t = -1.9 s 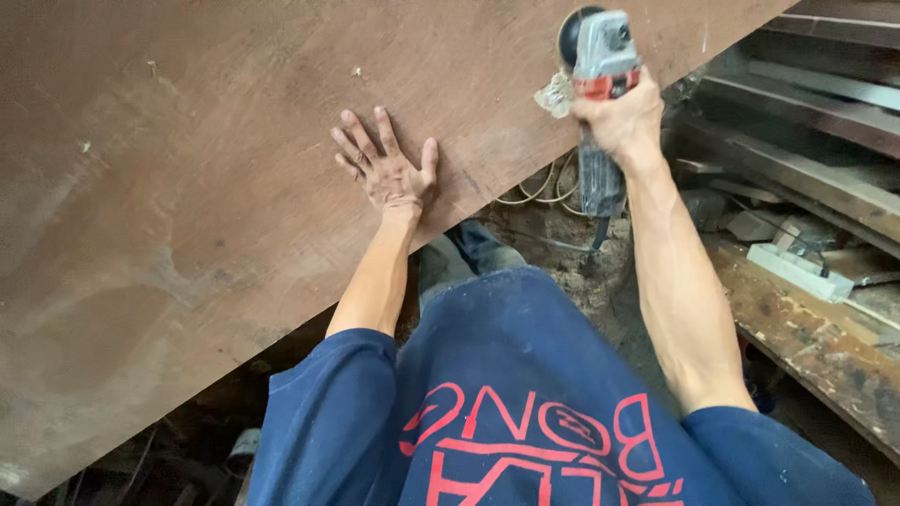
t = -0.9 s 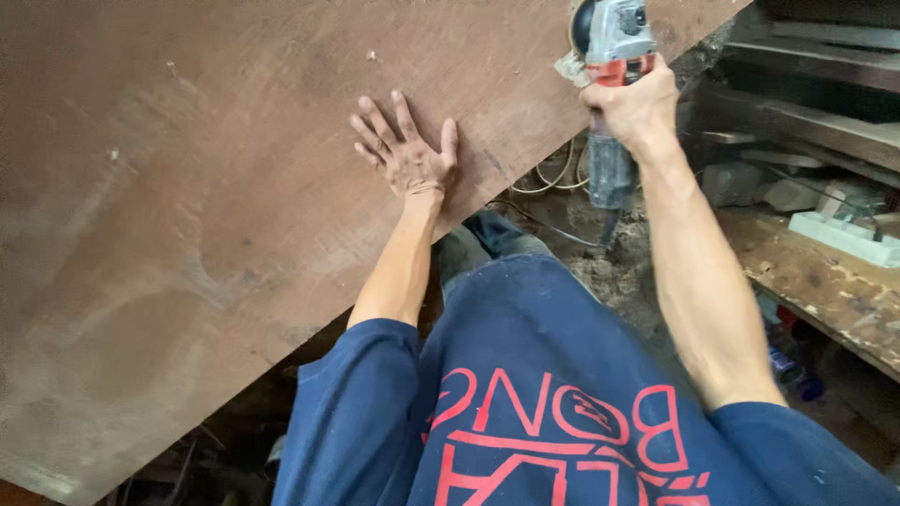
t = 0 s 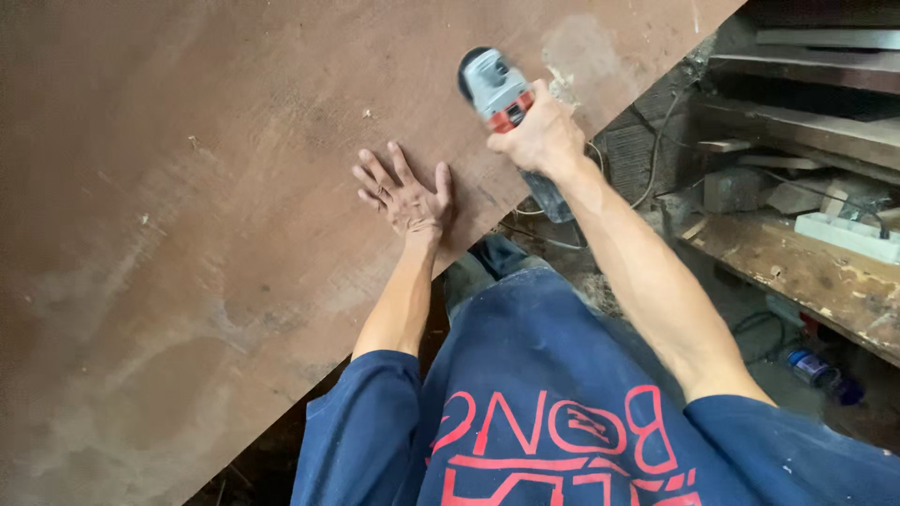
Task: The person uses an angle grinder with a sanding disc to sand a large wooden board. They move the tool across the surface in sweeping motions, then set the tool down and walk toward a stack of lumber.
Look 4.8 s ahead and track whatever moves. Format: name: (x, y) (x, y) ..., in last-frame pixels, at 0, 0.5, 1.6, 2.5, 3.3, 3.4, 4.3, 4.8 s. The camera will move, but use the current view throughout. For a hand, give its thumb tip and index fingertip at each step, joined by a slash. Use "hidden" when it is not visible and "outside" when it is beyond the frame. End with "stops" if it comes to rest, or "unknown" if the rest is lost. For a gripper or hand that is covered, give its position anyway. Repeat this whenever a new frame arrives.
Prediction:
grey and red angle grinder: (515, 126) (596, 104) (535, 178) (603, 111) (568, 83) (581, 62) (548, 115) (577, 190)
left hand: (444, 167)/(389, 142) (442, 163)/(387, 139) (425, 166)/(390, 143) stops
right hand: (498, 141)/(529, 97) (568, 114)/(596, 90) (521, 195)/(545, 157) (574, 117)/(604, 90) (554, 85)/(586, 41) (546, 76)/(565, 52) (520, 117)/(561, 97) (556, 198)/(587, 170)

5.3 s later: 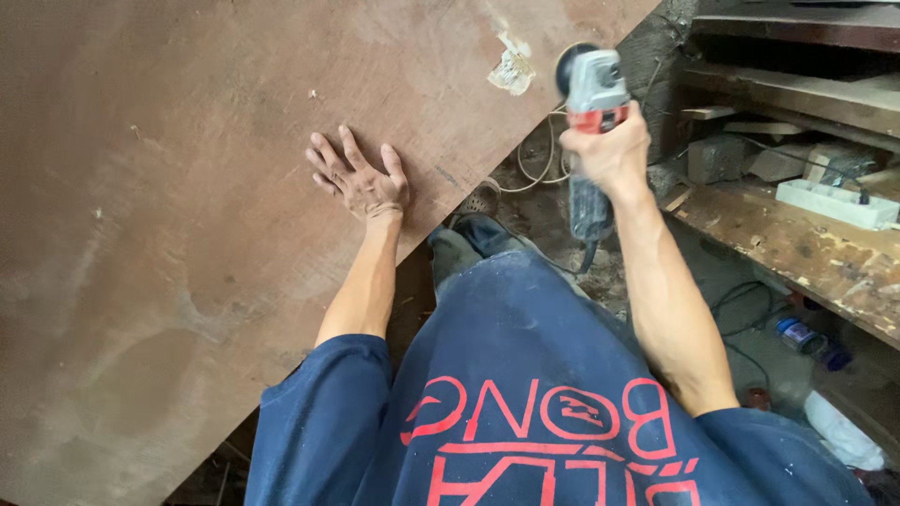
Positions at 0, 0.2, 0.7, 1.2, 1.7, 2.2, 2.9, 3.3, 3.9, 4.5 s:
grey and red angle grinder: (593, 135) (592, 136) (566, 115) (543, 90) (531, 63) (514, 25) (531, 78) (555, 63) (483, 62) (568, 131)
left hand: (388, 151)/(341, 128) (389, 150)/(341, 128) (408, 117)/(353, 101) (429, 90)/(378, 56) (428, 97)/(380, 63) (427, 99)/(381, 64) (430, 96)/(382, 61) (427, 97)/(381, 61) (413, 100)/(375, 64) (423, 103)/(369, 71)
right hand: (564, 134)/(595, 110) (568, 140)/(597, 114) (539, 122)/(568, 90) (526, 87)/(551, 47) (503, 72)/(528, 38) (486, 48)/(512, 11) (511, 83)/(546, 47) (523, 75)/(557, 50) (459, 63)/(501, 35) (543, 120)/(585, 111)

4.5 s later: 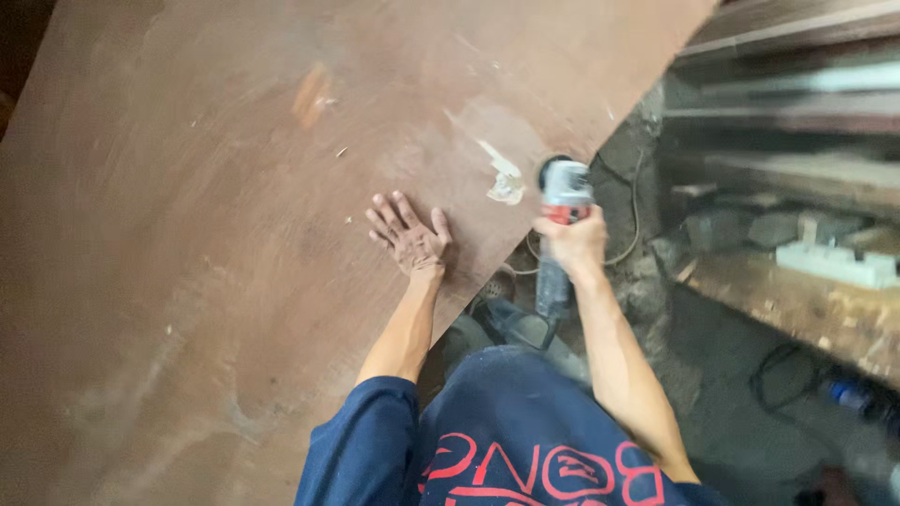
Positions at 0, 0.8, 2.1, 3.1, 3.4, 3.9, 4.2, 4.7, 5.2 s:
grey and red angle grinder: (561, 225) (369, 129) (575, 179) (590, 165) (532, 96) outside outside outside outside
left hand: (438, 212)/(393, 193) (358, 197)/(309, 187) (355, 192)/(307, 181) (360, 193)/(311, 182) (402, 128)/(343, 113) (384, 49)/(333, 23) (369, 54)/(319, 40) (376, 50)/(318, 33) (370, 41)/(316, 32)
right hand: (538, 219)/(573, 207) (346, 142)/(369, 100) (547, 170)/(583, 151) (564, 162)/(599, 150) (507, 100)/(542, 74) outside (383, 18)/outside outside outside

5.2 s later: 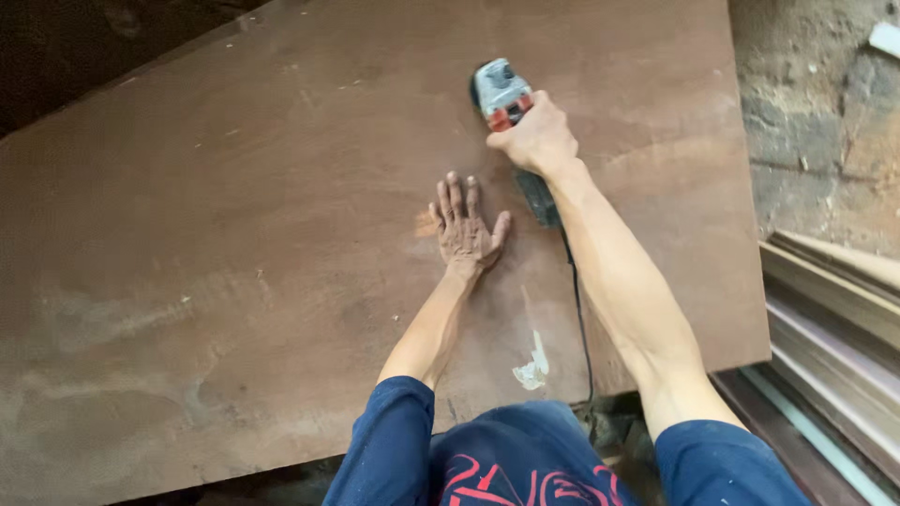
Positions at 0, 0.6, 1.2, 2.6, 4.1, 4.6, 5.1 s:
grey and red angle grinder: (516, 132) outside outside (572, 393) (501, 346) (439, 317) (414, 368)
left hand: (505, 218)/(469, 180) (462, 143)/(415, 106) (458, 149)/(418, 113) (478, 237)/(454, 200) (428, 335)/(403, 303) (355, 306)/(318, 290) (338, 305)/(314, 290)
right hand: (496, 142)/(533, 113) outside outside (558, 396)/(591, 380) (481, 349)/(510, 329) (414, 327)/(442, 296) (395, 375)/(422, 344)

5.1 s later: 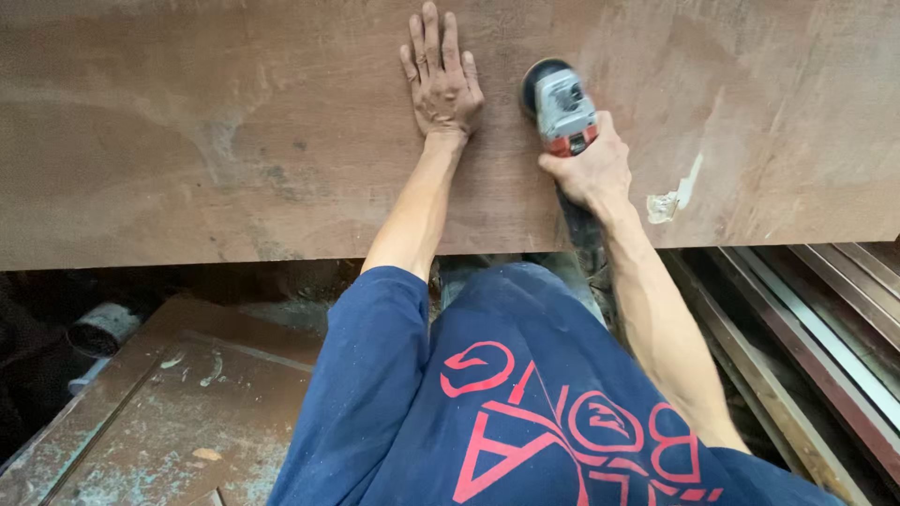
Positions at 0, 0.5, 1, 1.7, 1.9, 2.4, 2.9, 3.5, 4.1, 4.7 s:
grey and red angle grinder: (571, 155) (567, 140) (575, 111) outside outside outside outside outside outside (507, 44)
left hand: (465, 53)/(446, 12) (466, 54)/(449, 14) (479, 44)/outside outside outside outside outside outside outside (344, 56)/outside
right hand: (546, 158)/(587, 126) (540, 144)/(583, 118) (540, 118)/(583, 90) outside outside outside outside outside outside (472, 41)/(524, 13)

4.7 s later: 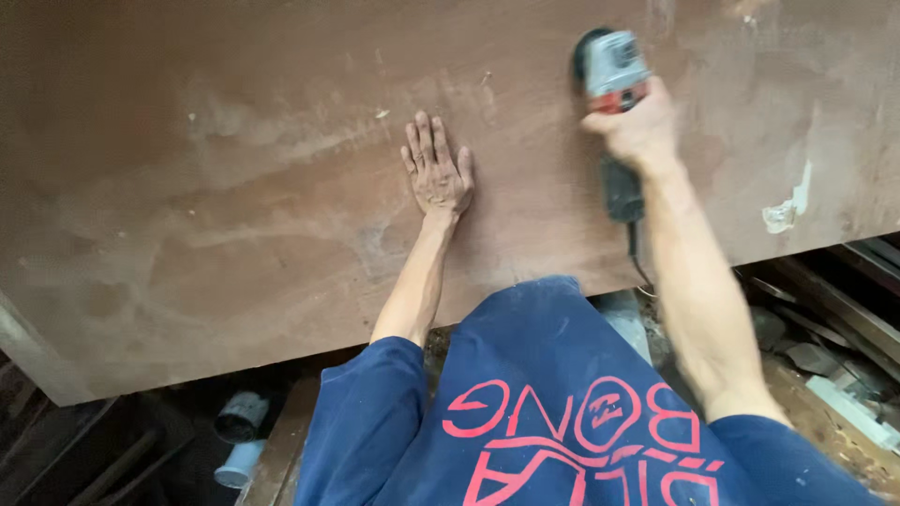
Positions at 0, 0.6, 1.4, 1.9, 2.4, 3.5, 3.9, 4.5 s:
grey and red angle grinder: (617, 115) (537, 113) (506, 276) (542, 309) (526, 353) (708, 328) (616, 341) (732, 290)
left hand: (465, 152)/(433, 119) (431, 151)/(394, 122) (427, 195)/(413, 163) (414, 242)/(405, 215) (418, 243)/(401, 216) (522, 273)/(508, 231) (523, 270)/(508, 231) (607, 256)/(614, 219)
right hand: (587, 121)/(626, 88) (501, 116)/(543, 82) (488, 286)/(519, 262) (523, 310)/(557, 293) (503, 354)/(535, 334) (690, 321)/(715, 307) (603, 350)/(632, 331) (719, 285)/(745, 276)

